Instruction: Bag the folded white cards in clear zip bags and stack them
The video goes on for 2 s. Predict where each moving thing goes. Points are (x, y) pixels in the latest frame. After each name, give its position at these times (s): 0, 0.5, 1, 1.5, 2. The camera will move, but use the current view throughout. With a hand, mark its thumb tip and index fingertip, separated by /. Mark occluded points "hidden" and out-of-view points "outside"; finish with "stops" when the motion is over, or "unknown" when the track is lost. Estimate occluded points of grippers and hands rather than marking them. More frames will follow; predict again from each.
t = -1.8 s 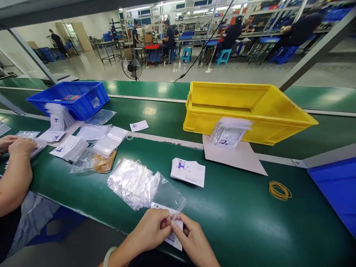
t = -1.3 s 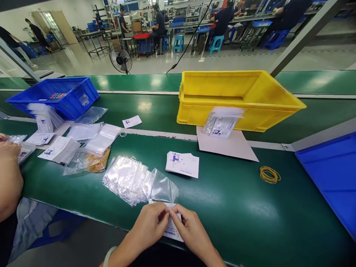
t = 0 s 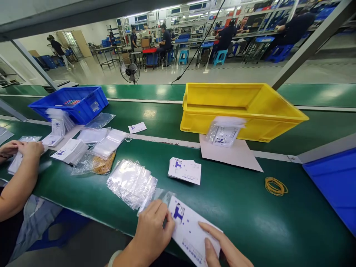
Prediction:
folded white card with purple logo: (176, 219) (176, 216) (176, 213) (171, 218) (171, 240)
clear zip bag: (157, 202) (166, 207) (174, 209) (171, 218) (171, 236)
left hand: (163, 210)/(167, 223) (169, 218)/(170, 229) (164, 210)/(163, 207) (163, 213)/(161, 218) (176, 219)/(175, 218)

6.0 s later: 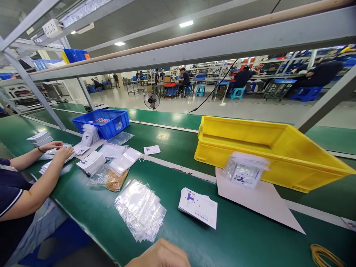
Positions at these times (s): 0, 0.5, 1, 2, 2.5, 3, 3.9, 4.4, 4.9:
folded white card with purple logo: hidden hidden outside (247, 266) (245, 261) stops
folded white card with purple logo: hidden hidden (203, 204) (266, 248) (221, 244) (170, 240) (169, 266) hidden hidden
clear zip bag: hidden hidden hidden (145, 206) (143, 208) (148, 207) (170, 232) (158, 235) (166, 231)

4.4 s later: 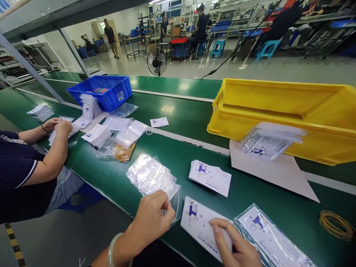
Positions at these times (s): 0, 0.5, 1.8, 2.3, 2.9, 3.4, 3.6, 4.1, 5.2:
folded white card with purple logo: hidden hidden (207, 250) (253, 244) (286, 244) (283, 243) stops
clear zip bag: (171, 204) (180, 201) (204, 247) (258, 241) (292, 251) (291, 254) stops
folded white card with purple logo: hidden hidden hidden (221, 176) (227, 185) (224, 231) (208, 226) (184, 225) (197, 239)
clear zip bag: hidden hidden hidden hidden hidden (154, 178) (153, 178) (185, 190) (177, 209)
left hand: (165, 205)/(164, 213) (185, 219)/(184, 230) (199, 240)/(198, 251) (212, 204)/(216, 176) (227, 206)/(235, 168) (161, 195)/(161, 191) (152, 190)/(154, 196) (185, 219)/(179, 225) (180, 219)/(180, 227)

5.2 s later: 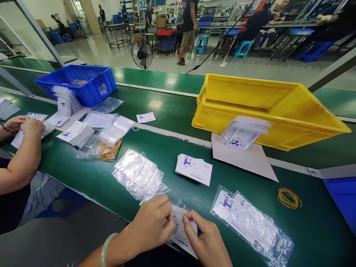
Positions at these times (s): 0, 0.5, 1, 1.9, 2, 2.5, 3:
folded white card with purple logo: (182, 230) (181, 223) (179, 216) (191, 231) (191, 231) (241, 229) (266, 224)
clear zip bag: (164, 204) (174, 201) (179, 215) (191, 231) (191, 231) (253, 227) (274, 228)
folded white card with purple logo: hidden hidden hidden hidden hidden (202, 169) (218, 192)
left hand: (167, 213)/(167, 222) (172, 210)/(175, 220) (180, 208)/(174, 222) (187, 226)/(184, 232) (190, 230)/(187, 235) (200, 190)/(204, 164) (217, 210)/(230, 177)

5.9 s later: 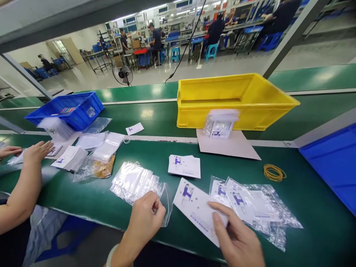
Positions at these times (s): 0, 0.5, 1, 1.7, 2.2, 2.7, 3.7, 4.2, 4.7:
folded white card with purple logo: (199, 210) (172, 213) (186, 217) (182, 231) (226, 208) (246, 201) stops
clear zip bag: (161, 203) (169, 207) (184, 215) (183, 230) (234, 206) (257, 204) stops
folded white card with purple logo: hidden hidden hidden hidden (190, 164) (199, 176) (174, 214) (176, 224) (178, 229)
clear zip bag: hidden hidden hidden hidden hidden hidden (147, 184) (169, 192) (176, 193)
left hand: (155, 202)/(155, 212) (168, 209)/(167, 220) (172, 209)/(172, 195) (189, 228)/(191, 241) (189, 186)/(186, 165) (204, 196)/(207, 162) (148, 193)/(148, 200) (174, 210)/(171, 219) (166, 205)/(168, 216)
right hand: (212, 212)/(205, 206) (189, 224)/(183, 197) (191, 219)/(183, 220) (195, 235)/(187, 242) (266, 210)/(253, 209) (234, 200)/(225, 191) (181, 206)/(176, 204) (174, 206)/(172, 218) (174, 208)/(178, 225)

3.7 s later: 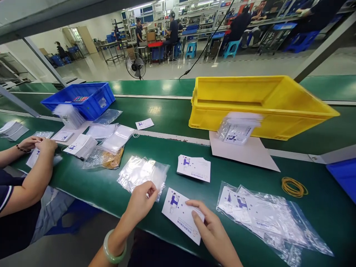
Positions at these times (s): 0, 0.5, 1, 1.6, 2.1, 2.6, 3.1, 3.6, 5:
folded white card with purple logo: (182, 214) (184, 225) (187, 230) (191, 225) (187, 219) (184, 213) (206, 225) (207, 233) (280, 204)
clear zip bag: (156, 180) (179, 191) (185, 193) (175, 212) (176, 200) (185, 214) (203, 223) (208, 231) (291, 208)
folded white card with purple logo: (194, 168) (194, 168) (194, 168) (194, 168) (194, 168) (194, 168) (194, 168) (194, 168) (202, 169)
left hand: (156, 189)/(155, 196) (182, 210)/(179, 218) (175, 204)/(175, 215) (167, 204)/(167, 213) (176, 206)/(179, 217) (182, 205)/(178, 217) (188, 215)/(191, 218) (200, 225)/(201, 235) (205, 188)/(214, 162)
right hand: (191, 208)/(184, 204) (183, 206)/(180, 217) (182, 208)/(185, 225) (194, 213)/(195, 225) unknown

